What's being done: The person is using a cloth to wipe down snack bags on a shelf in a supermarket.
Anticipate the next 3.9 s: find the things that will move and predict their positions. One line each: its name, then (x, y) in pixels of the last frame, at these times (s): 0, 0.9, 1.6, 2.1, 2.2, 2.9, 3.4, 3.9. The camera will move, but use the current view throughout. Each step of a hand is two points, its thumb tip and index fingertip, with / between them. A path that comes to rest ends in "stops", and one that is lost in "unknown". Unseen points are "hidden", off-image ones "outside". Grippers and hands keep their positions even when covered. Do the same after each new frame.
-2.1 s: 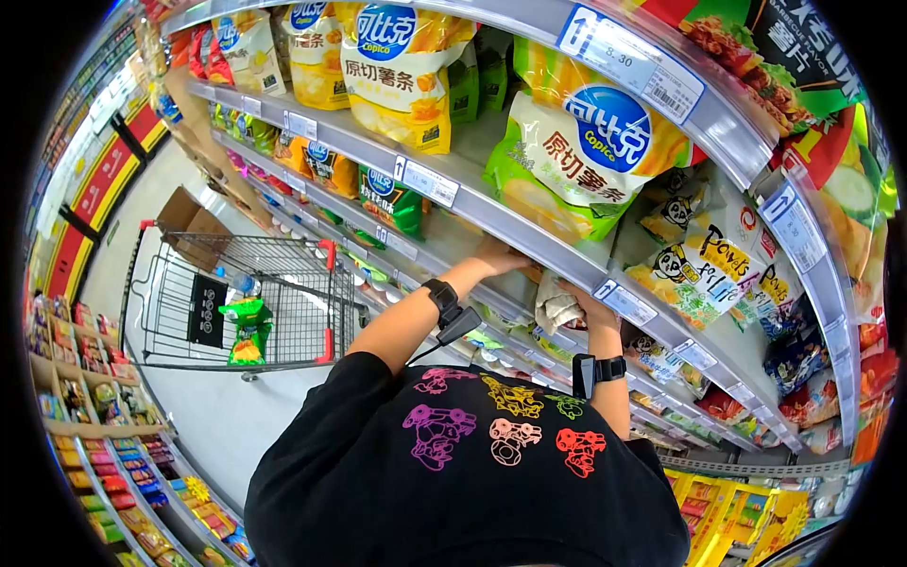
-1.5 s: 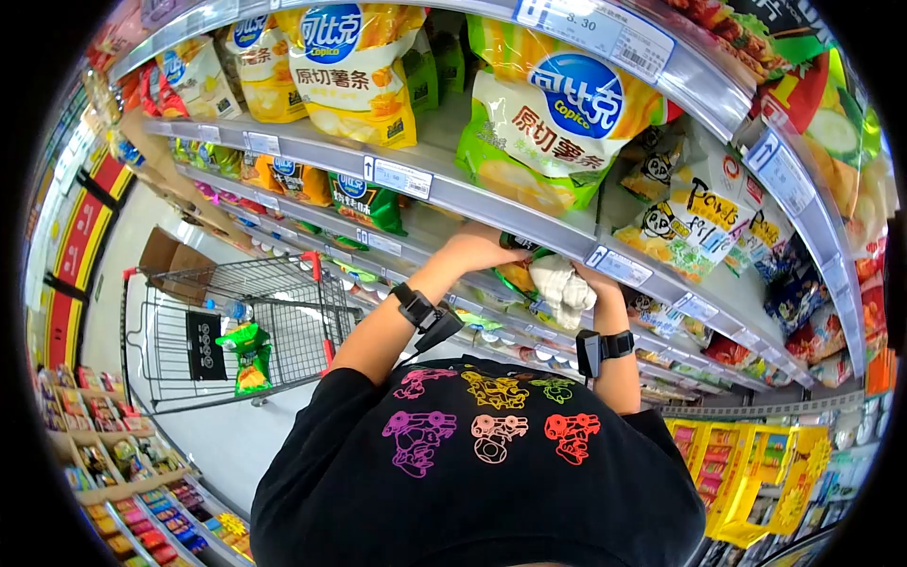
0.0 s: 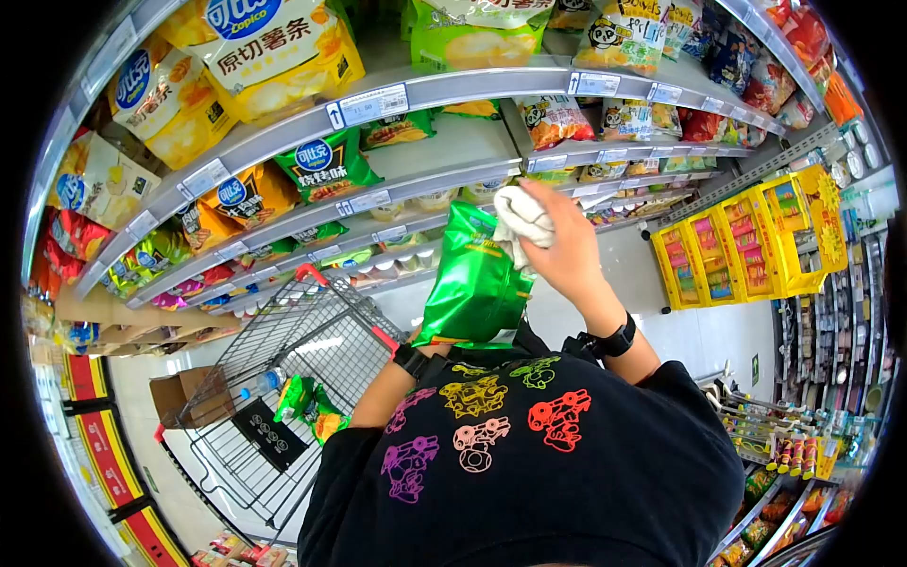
white cloth: (522, 220) (522, 249) (541, 231) (531, 254) (533, 259) (550, 240) (542, 262) (542, 236)
green barbecue chip bag: (473, 279) hidden hidden hidden (465, 246) (503, 270) (473, 255) (493, 289)
right hand: (523, 237)/(524, 190) (536, 266)/(522, 225) (555, 252)/(545, 217) (544, 282)/(527, 251) (546, 289)/(525, 259) (558, 263)/(562, 221) (551, 286)/(550, 247) (552, 255)/(552, 215)

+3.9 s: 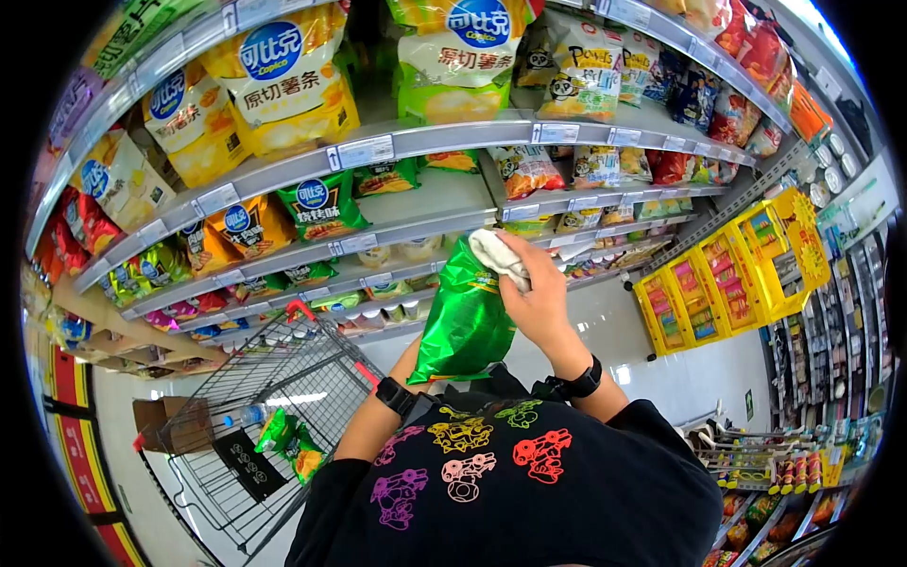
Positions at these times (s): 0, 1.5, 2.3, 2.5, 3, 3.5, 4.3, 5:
white cloth: (499, 257) (491, 274) (548, 380) (571, 418) (595, 444) (628, 479) (610, 503) (615, 505)
green barbecue chip bag: (465, 318) (461, 297) (511, 379) (537, 423) (608, 458) (630, 474) (593, 465) (608, 458)
left hand: (447, 284)/(475, 278) (433, 296)/(480, 297) (509, 377)/(533, 369) (541, 425)/(556, 414) (591, 457)/(578, 429) (614, 498)/(640, 489) (583, 517)/(627, 516) (603, 519)/(631, 513)
right hand: (509, 275)/(506, 237) (496, 298)/(497, 270) (558, 378)/(546, 360) (573, 426)/(573, 406) (641, 490)/(624, 451) (634, 507)/(612, 469) (576, 502)/(574, 461) (601, 498)/(596, 460)

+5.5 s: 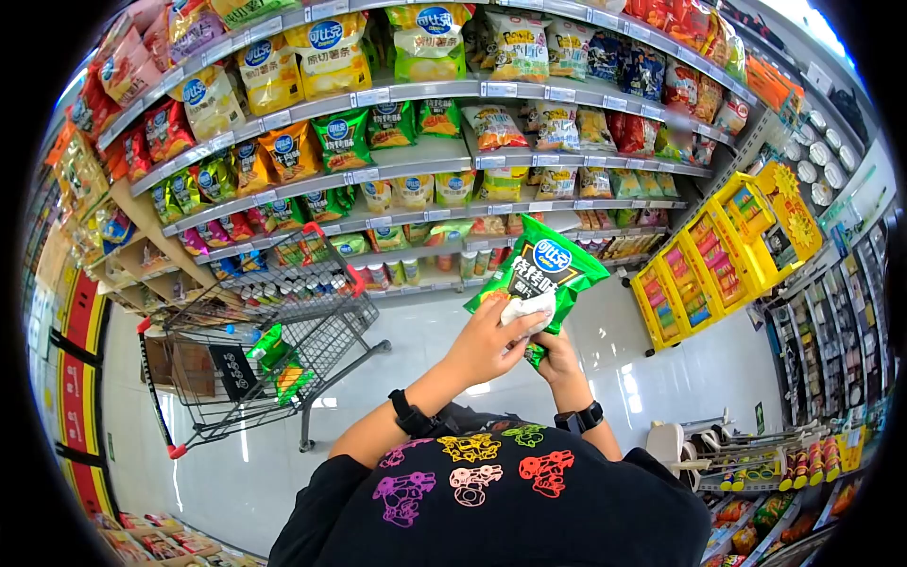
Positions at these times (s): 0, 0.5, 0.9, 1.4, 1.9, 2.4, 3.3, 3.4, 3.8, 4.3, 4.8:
white cloth: (530, 309) (478, 263) (469, 291) hidden hidden hidden hidden hidden (549, 321) (548, 342) (542, 329)
green barbecue chip bag: (539, 283) (535, 297) (545, 305) (514, 324) (494, 316) (490, 325) (504, 316) (501, 315) (497, 333) (491, 326) (524, 350)
left hand: (523, 340)/(545, 315) (483, 292)/(486, 252) (467, 308)/(474, 277) (467, 292)/(494, 307) (451, 309)/(474, 313) (457, 324)/(477, 330) (485, 348)/(483, 320) (484, 348)/(485, 326) (475, 358)/(487, 340) (474, 348)/(482, 331) (497, 368)/(510, 350)
right hand: (530, 334)/(532, 304) (525, 353)/(520, 315) (537, 358)/(535, 317) (535, 371)/(508, 340) (516, 348)/(499, 331) (512, 353)/(497, 337) (513, 351)/(518, 325) (524, 346)/(521, 322) (555, 326)/(546, 308) (550, 351)/(552, 341) (548, 335)/(526, 325)

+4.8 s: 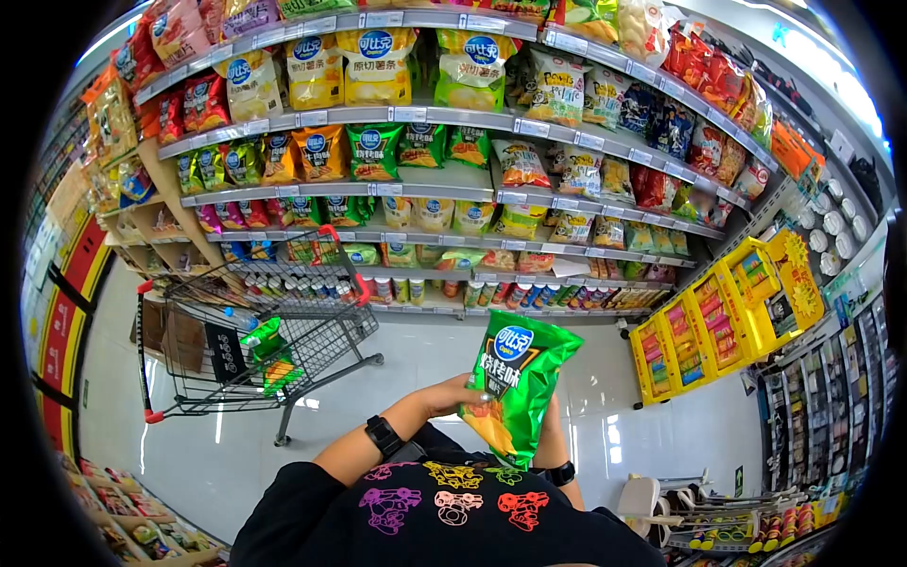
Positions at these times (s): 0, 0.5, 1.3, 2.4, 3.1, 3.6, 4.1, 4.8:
white cloth: (538, 368) (534, 356) (496, 370) (282, 325) (269, 351) (324, 323) (515, 286) (457, 243)
green barbecue chip bag: (517, 384) (491, 354) (460, 355) (285, 339) (271, 378) stops
left hand: (488, 398)/(503, 383) (471, 368)/(481, 361) (432, 369)/(429, 353) (243, 324)/(248, 343) (243, 377)/(239, 383) (310, 299)/(315, 298) (495, 308)/(499, 293) (436, 235)/(445, 247)
right hand: (542, 374)/(522, 361) (529, 371)/(522, 356) (494, 368)/(491, 357) (265, 313)/(267, 320) (261, 352)/(272, 352) (315, 322)/(317, 319) (518, 294)/(529, 256) (477, 239)/(484, 215)

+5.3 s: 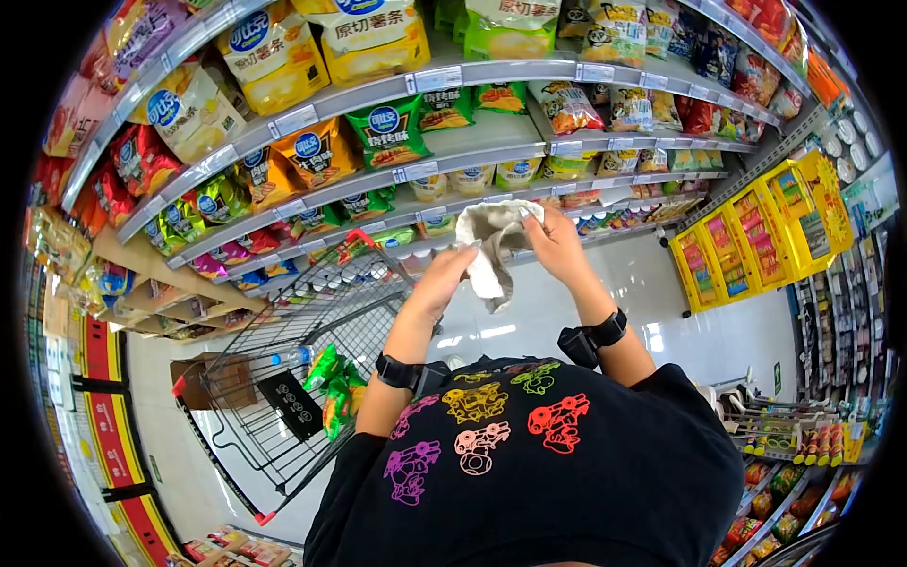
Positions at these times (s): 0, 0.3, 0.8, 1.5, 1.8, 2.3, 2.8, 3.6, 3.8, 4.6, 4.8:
white cloth: (495, 244) (471, 238) (464, 210) (468, 168) (456, 138) (439, 159) (461, 164) (485, 235) (486, 272) (441, 216) (432, 203)
green barbecue chip bag: (390, 132) (390, 132) (390, 132) (390, 132) (390, 132) (395, 127) (423, 133) (442, 196) (435, 233) (412, 225) (400, 213)
left hand: (470, 249)/(485, 260) (443, 239)/(462, 249) (440, 201)/(428, 189) (456, 163)/(459, 155) (384, 148)/(370, 147) (382, 124)/(355, 126) (411, 149)/(387, 132) (417, 239)/(375, 177) (430, 286)/(388, 210) (425, 261)/(381, 222) (424, 252)/(377, 216)
right hand: (525, 221)/(520, 214) (498, 215)/(490, 206) (474, 203)/(466, 190) (479, 154)/(466, 154) (458, 130)/(454, 125) (418, 142)/(419, 110) (444, 139)/(440, 116) (470, 190)/(460, 173) (469, 225)/(457, 207) (444, 229)/(434, 176) (436, 242)/(429, 193)

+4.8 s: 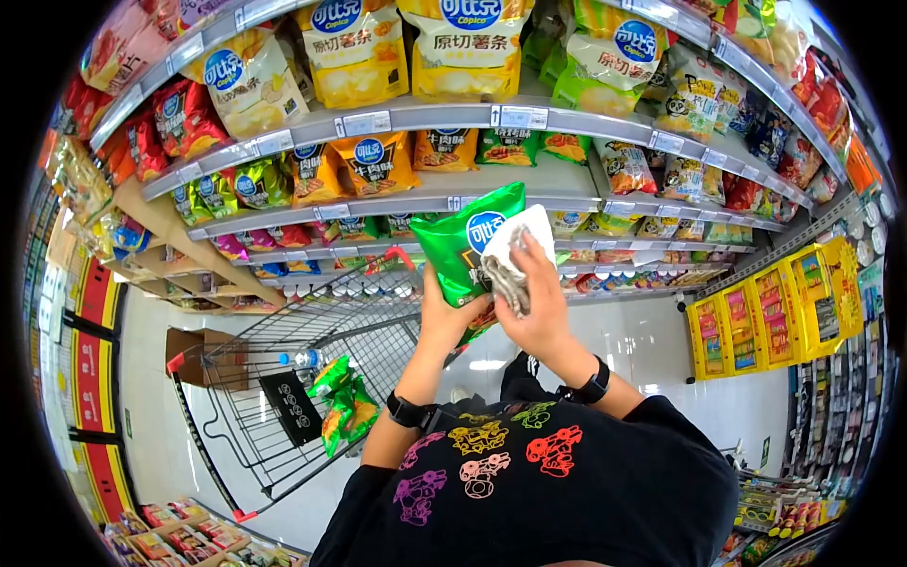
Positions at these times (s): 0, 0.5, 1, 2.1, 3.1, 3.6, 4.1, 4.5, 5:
white cloth: (516, 255) (564, 237) (564, 265) hidden (502, 232) (418, 235) (435, 289) (435, 325) (494, 341)
green barbecue chip bag: (469, 252) (497, 259) (497, 271) (491, 278) (541, 267) (509, 255) (490, 256) (491, 276) (512, 250)
left hand: (488, 299)/(443, 250) (501, 307)/(462, 255) (482, 316)/(469, 262) (476, 317)/(455, 258) (534, 317)/(549, 272) (473, 287)/(396, 237) (420, 268)/(437, 248) (414, 264)/(456, 262) (437, 279)/(486, 271)
right hand: (509, 294)/(519, 246) (556, 267)/(564, 231) (552, 282)/(544, 247) (525, 307)/(520, 259) (509, 300)/(549, 246) (516, 307)/(563, 254) (511, 311)/(550, 238) (517, 323)/(536, 245) (523, 287)/(524, 260)

